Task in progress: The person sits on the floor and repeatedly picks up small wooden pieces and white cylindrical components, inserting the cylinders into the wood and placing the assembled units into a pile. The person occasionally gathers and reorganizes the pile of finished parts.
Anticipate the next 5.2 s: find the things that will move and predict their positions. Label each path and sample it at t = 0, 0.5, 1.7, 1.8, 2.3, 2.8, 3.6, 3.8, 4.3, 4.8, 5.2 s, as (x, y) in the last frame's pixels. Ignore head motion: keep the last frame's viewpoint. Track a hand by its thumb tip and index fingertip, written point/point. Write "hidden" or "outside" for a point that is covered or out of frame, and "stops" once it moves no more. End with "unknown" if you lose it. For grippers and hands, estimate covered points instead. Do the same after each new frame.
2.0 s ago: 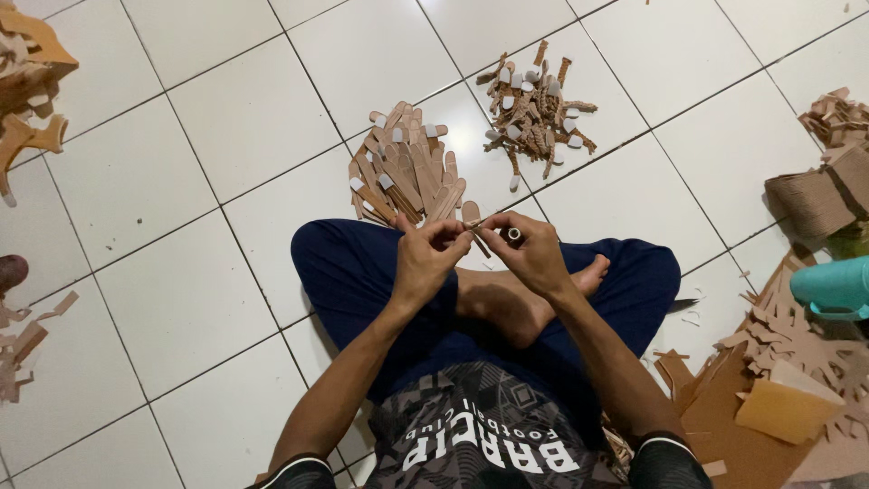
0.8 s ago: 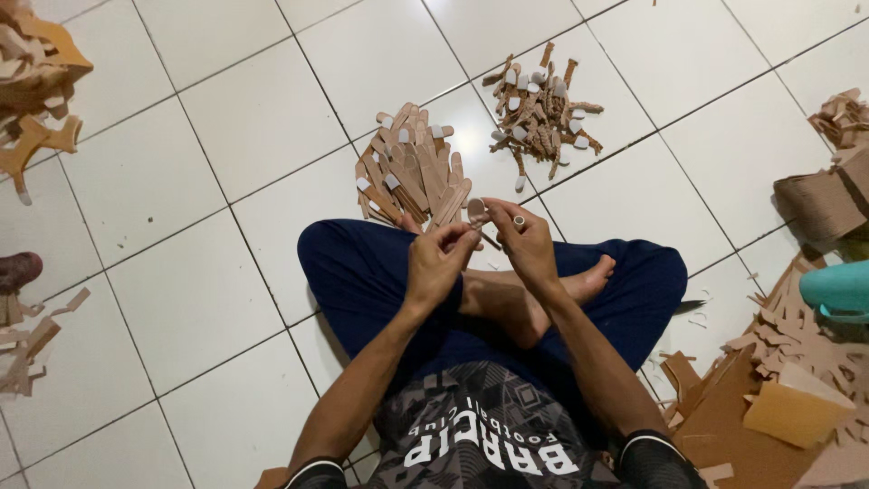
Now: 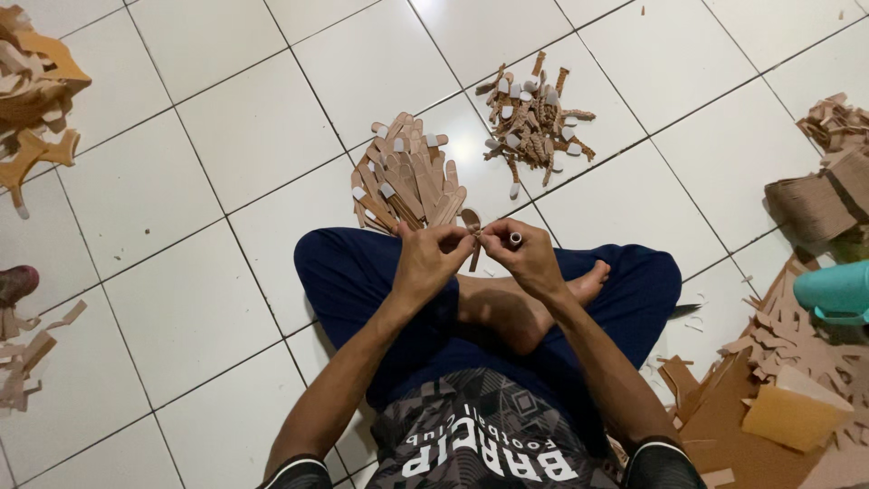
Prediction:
tan braided strap with rounded tab: (477, 236) (480, 234) (476, 226) (472, 221) (467, 219) (465, 221) (474, 227) (478, 224) (477, 218) stops
small white cylindrical tool: (515, 239) (512, 242) (499, 226) (505, 221) (507, 231) (487, 240) (502, 235) (510, 233) (511, 228) (509, 225) (504, 215)
right hand: (484, 238)/(481, 234) (487, 234)/(484, 232) (478, 229)/(477, 232) (479, 226)/(476, 233) (480, 228)/(474, 216) (474, 233)/(478, 224) (480, 230)/(484, 226) (483, 227)/(477, 228) (487, 230)/(484, 227) (487, 225)/(486, 218) (484, 223)/(479, 234)

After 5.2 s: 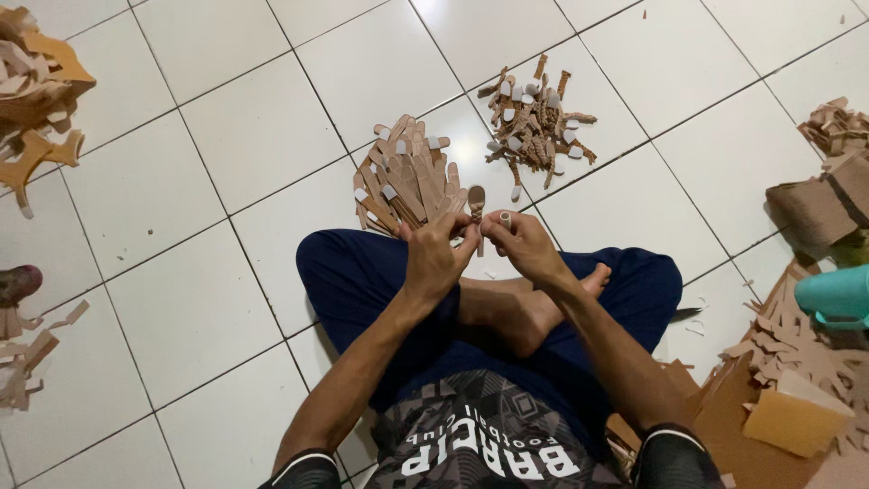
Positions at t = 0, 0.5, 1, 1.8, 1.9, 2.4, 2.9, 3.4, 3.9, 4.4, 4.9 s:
small white cylindrical tool: (505, 217) (514, 225) (505, 237) (494, 250) (505, 236) (503, 238) (507, 235) (504, 235) (501, 229) (506, 222) (506, 235)
right hand: (485, 226)/(481, 236) (488, 224)/(486, 226) (484, 227)/(483, 219) (480, 228)/(485, 222) (483, 224)/(486, 219) (479, 232)/(477, 223) (484, 233)/(483, 229) (481, 233)/(482, 226) (476, 226)/(471, 231) (479, 210)/(470, 206) (479, 227)/(478, 221)

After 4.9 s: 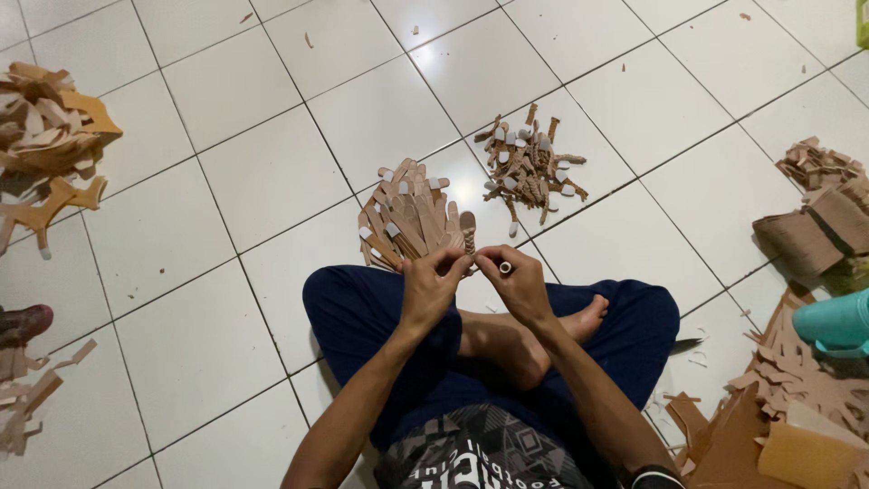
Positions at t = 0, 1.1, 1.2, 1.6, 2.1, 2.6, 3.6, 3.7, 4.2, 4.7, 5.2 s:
tan braided strap with rounded tab: (468, 240) (468, 247) (472, 246) (474, 248) (470, 254) (469, 263) (465, 252) (466, 251) (474, 241) stops
small white cylindrical tool: (505, 268) (502, 272) (507, 273) (513, 270) (508, 281) (506, 283) (511, 276) (511, 274) (515, 272) (507, 282) (518, 284)
left hand: (469, 258)/(469, 256) (469, 261)/(475, 267) (473, 261)/(476, 262) (474, 263)/(474, 256) (474, 273)/(471, 273) (468, 283)/(464, 279) (471, 267)/(476, 266) (473, 265)/(472, 267) (475, 262)/(476, 260) (477, 265)/(478, 268) (477, 265)/(485, 265)
right hand: (478, 260)/(477, 254) (480, 261)/(482, 258) (482, 263)/(478, 263) (483, 267)/(483, 264) (481, 273)/(481, 267) (479, 278)/(478, 273) (479, 265)/(475, 259) (480, 264)/(479, 259) (484, 262)/(480, 262) (486, 264)/(490, 256) (490, 267)/(487, 262)

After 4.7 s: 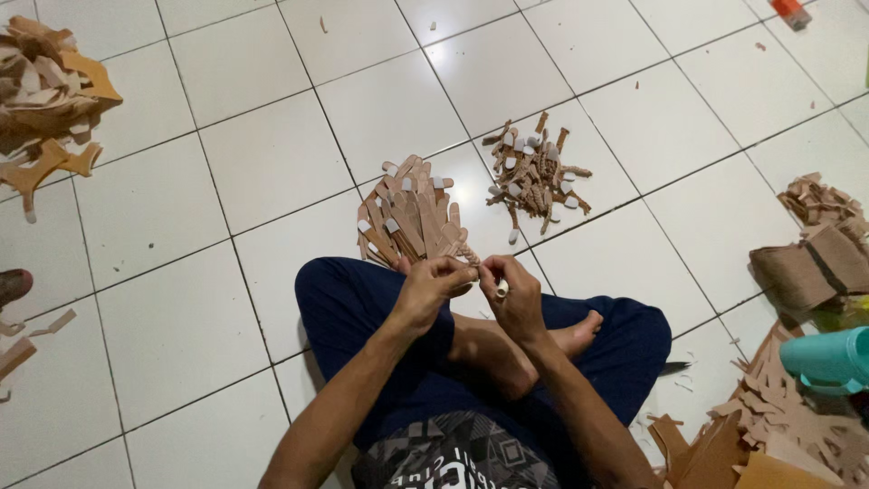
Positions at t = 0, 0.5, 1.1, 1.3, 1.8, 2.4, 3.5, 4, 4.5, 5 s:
tan braided strap with rounded tab: (467, 254) (472, 251) (475, 264) (475, 277) (483, 248) (485, 290) hidden hidden hidden hidden
small white cylindrical tool: (501, 289) (512, 292) (513, 299) (504, 313) (519, 296) (512, 307) (480, 277) (470, 269) (467, 269) (479, 274)
left hand: (473, 270)/(474, 272) (472, 269)/(481, 270) (475, 281)/(483, 284) (478, 284)/(487, 292) (482, 269)/(489, 267) (491, 301)/(487, 286) (478, 265)/(476, 259) (472, 255)/(468, 248) (469, 252)/(465, 250) (475, 258)/(467, 258)
right hand: (482, 269)/(486, 262) (486, 273)/(483, 267) (486, 290)/(485, 285) (485, 295)/(492, 288) (493, 277)/(490, 271) (490, 296)/(492, 291) (473, 257)/(468, 257) (461, 249)/(459, 253) (456, 248)/(458, 253) (465, 248)/(463, 264)

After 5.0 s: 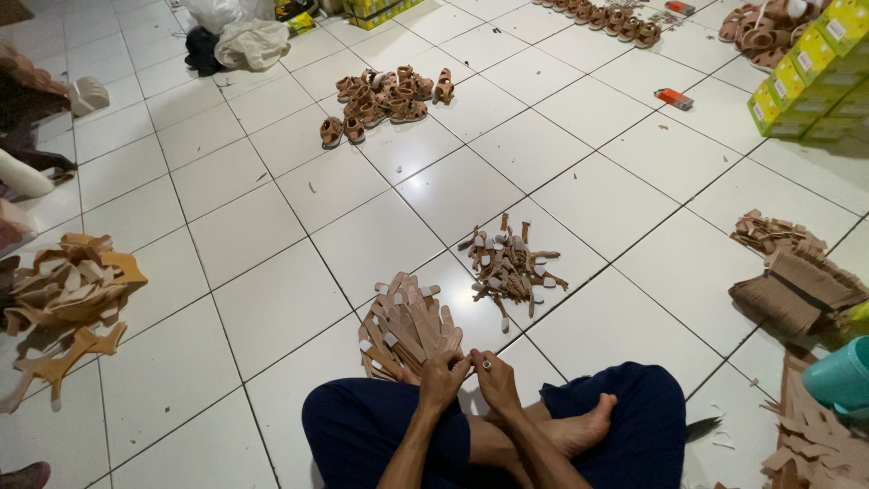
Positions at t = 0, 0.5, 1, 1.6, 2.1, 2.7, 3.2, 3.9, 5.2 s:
small white cylindrical tool: (486, 364) (483, 365) (486, 364) (490, 362) (495, 361) (506, 358) (503, 359) (495, 361) (502, 363)
left hand: (477, 349)/(471, 351) (481, 353)/(475, 352) (480, 351)/(477, 354) (480, 351)/(478, 353) (484, 346)/(483, 351) (488, 348)/(488, 357) (490, 350)/(486, 352) (493, 350)/(491, 355) (497, 357)/(496, 366)
right hand: (466, 341)/(469, 357) (464, 343)/(465, 361) (465, 342)/(466, 363) (469, 344)/(467, 357) (474, 341)/(470, 356) (478, 346)/(476, 345) (478, 344)/(477, 348) (487, 331)/(476, 345) (517, 319)/(490, 324)

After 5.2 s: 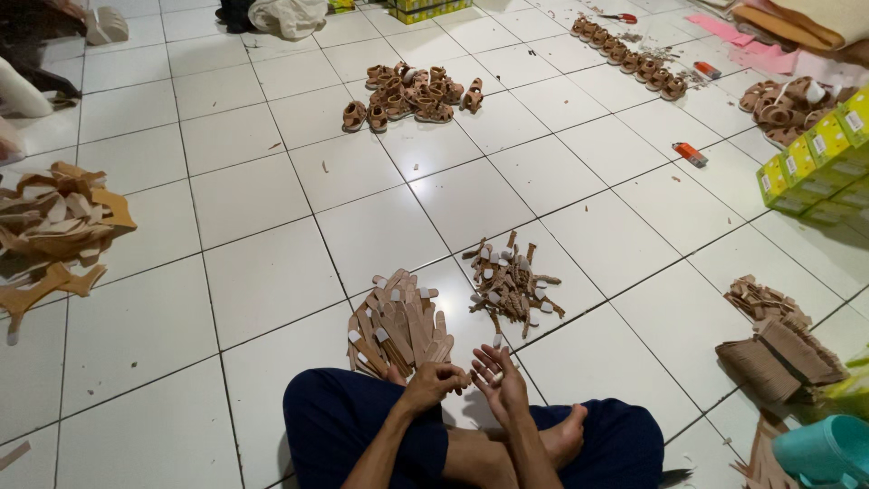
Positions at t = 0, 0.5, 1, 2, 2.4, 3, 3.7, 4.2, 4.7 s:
tan braided strap with rounded tab: (458, 382) (460, 386) (462, 390) (450, 374) (438, 365) (435, 365) (449, 380) (444, 372) (442, 370)
small white cylindrical tool: (483, 379) (474, 386) (478, 385) (464, 353) (493, 382) (464, 390) (467, 349) (481, 350) (480, 369)
left hand: (482, 373)/(478, 381) (477, 390)/(481, 392) (484, 390)/(484, 393) (469, 362)/(478, 363) (449, 339)/(459, 334) (430, 336)/(441, 335) (468, 366)/(472, 370) (463, 355)/(467, 359) (458, 350)/(464, 352)
right hand: (506, 338)/(478, 338) (475, 347)/(461, 340) (493, 340)/(465, 338) (468, 345)/(450, 358) (496, 345)/(484, 362) (455, 368)/(457, 387) (474, 330)/(457, 330) (473, 338)/(465, 345) (460, 362)/(461, 370)

